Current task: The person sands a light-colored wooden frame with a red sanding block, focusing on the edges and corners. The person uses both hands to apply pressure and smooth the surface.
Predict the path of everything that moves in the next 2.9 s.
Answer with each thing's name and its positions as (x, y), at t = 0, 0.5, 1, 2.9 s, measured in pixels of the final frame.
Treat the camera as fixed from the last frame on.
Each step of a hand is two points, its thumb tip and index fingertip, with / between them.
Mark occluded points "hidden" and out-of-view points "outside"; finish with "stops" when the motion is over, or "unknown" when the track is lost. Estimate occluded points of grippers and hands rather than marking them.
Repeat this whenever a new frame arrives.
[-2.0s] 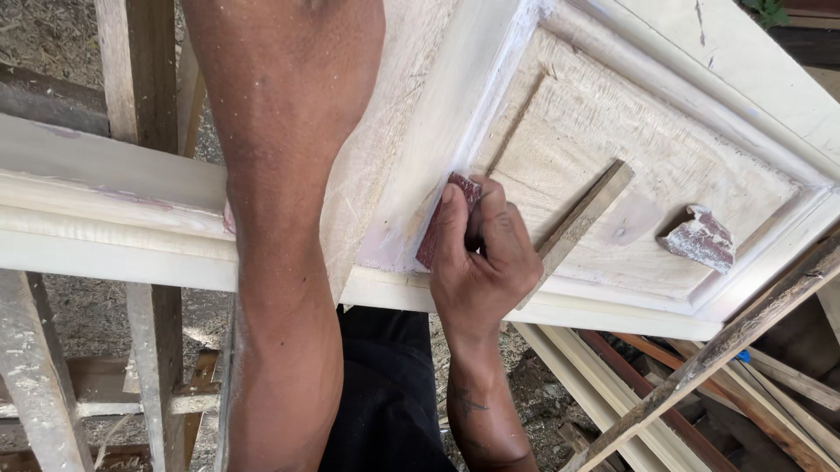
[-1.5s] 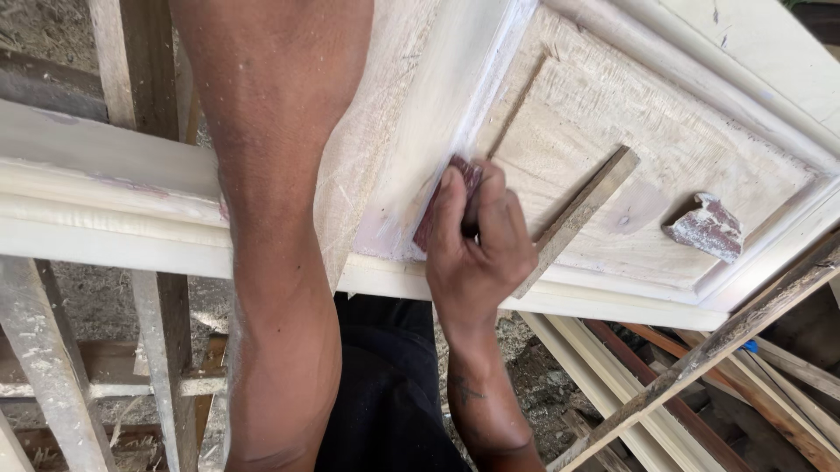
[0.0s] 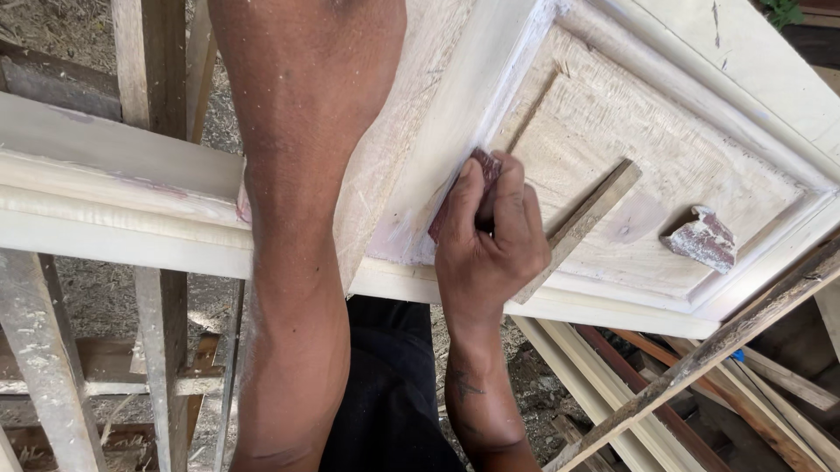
red folded sandpaper block: (469, 191) (471, 186) (453, 219) (440, 222)
left hand: outside outside outside/(341, 21) outside/(338, 3)
right hand: (470, 171)/(487, 152) (469, 159)/(479, 144) (453, 181)/(457, 167) (446, 187)/(452, 177)

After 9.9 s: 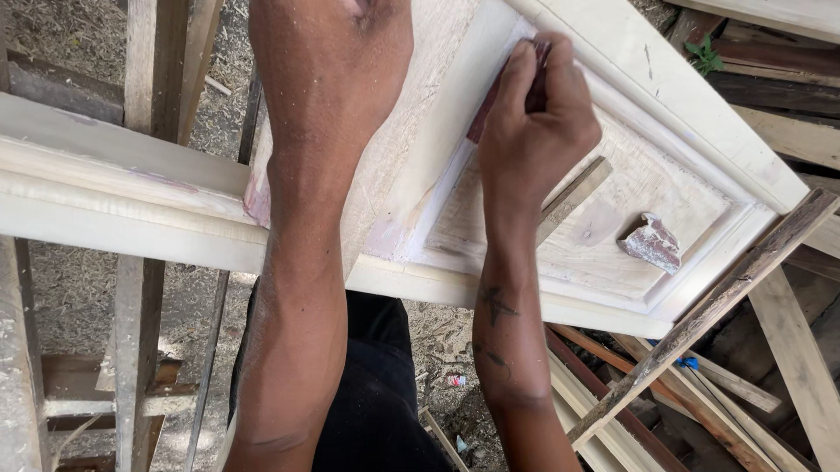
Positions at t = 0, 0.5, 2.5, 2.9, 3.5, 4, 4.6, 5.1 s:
red folded sandpaper block: (507, 89) (474, 145) (461, 153) (449, 205) (436, 191) (427, 190) (457, 157) (472, 125)
left hand: outside outside/(371, 15) (381, 26)/(375, 60) unknown
right hand: (515, 74)/(503, 83) (488, 116)/(475, 123) (486, 104)/(474, 112) (469, 155)/(467, 148) (451, 158)/(455, 143) (443, 157)/(443, 148) (473, 138)/(468, 127) (494, 80)/(485, 83)

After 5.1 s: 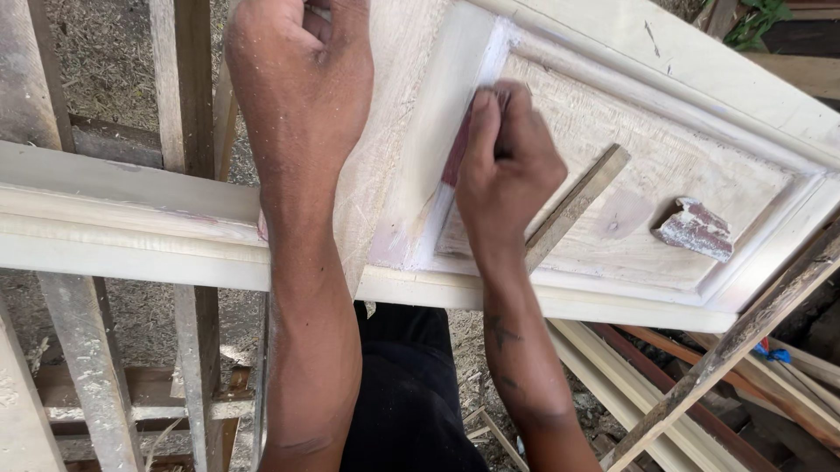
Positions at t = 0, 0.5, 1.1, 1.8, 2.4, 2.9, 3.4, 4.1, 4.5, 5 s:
red folded sandpaper block: (469, 136) (476, 125) (480, 96) (428, 161) (490, 49) (464, 120) (486, 81) (484, 117) (484, 106) (494, 79)
left hand: outside/(352, 15) outside outside outside outside outside outside outside outside outside
right hand: (484, 90)/(477, 93) (494, 78)/(487, 75) (495, 49)/(484, 49) (408, 168)/(444, 123) (473, 65)/(490, 26) (451, 134)/(470, 93) (468, 92)/(490, 58) (470, 108)/(500, 79) (474, 90)/(488, 80) (488, 71)/(497, 66)

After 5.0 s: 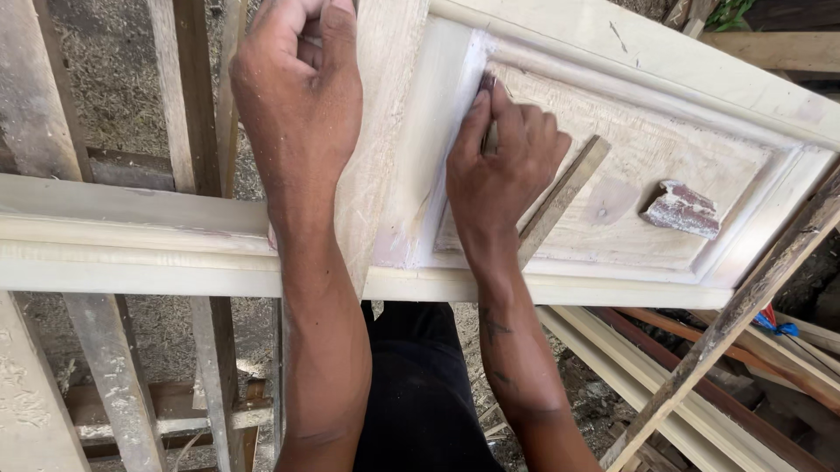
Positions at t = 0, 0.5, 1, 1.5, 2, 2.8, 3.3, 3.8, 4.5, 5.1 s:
red folded sandpaper block: (487, 108) (494, 165) (529, 117) (527, 72) (528, 95) (517, 92) (516, 101) (521, 122) (490, 117) (477, 151)
left hand: (340, 10)/(343, 23) (365, 3)/(376, 10) outside/(401, 12) outside/(403, 0) outside outside/(397, 1) outside outside (357, 5)/(359, 13) outside
right hand: (481, 102)/(488, 96) (474, 160)/(505, 131) (510, 129)/(535, 107) (514, 82)/(531, 64) (518, 104)/(530, 86) (510, 102)/(525, 81) (512, 104)/(521, 87) (511, 121)/(528, 101) (485, 104)/(488, 104) (473, 140)/(476, 143)

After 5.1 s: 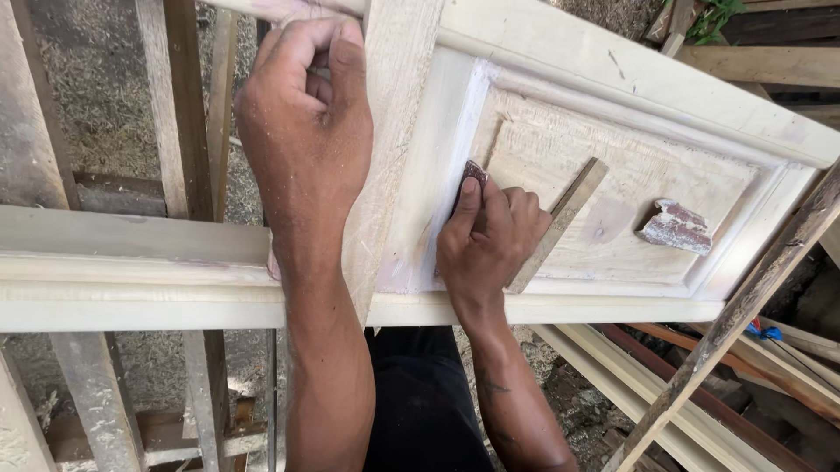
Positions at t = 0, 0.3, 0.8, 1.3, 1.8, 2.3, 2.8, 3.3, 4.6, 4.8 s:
red folded sandpaper block: (471, 190) (486, 181) (498, 174) (514, 162) (501, 205) (500, 201) (502, 159) (493, 150) (547, 225) (474, 244)
left hand: (353, 30)/(358, 34) (369, 25)/(371, 42) (372, 22)/(379, 44) (383, 5)/(367, 72) (373, 21)/(383, 48) (366, 25)/(359, 16) (365, 13)/(359, 13) outside (400, 291)/(343, 270) (423, 339)/(380, 341)
right hand: (467, 180)/(470, 182) (481, 173)/(480, 171) (499, 161)/(498, 157) (506, 165)/(509, 159) (496, 186)/(519, 167) (494, 171)/(506, 156) (499, 133)/(502, 130) (506, 120)/(504, 118) (568, 206)/(565, 181) (489, 240)/(491, 206)

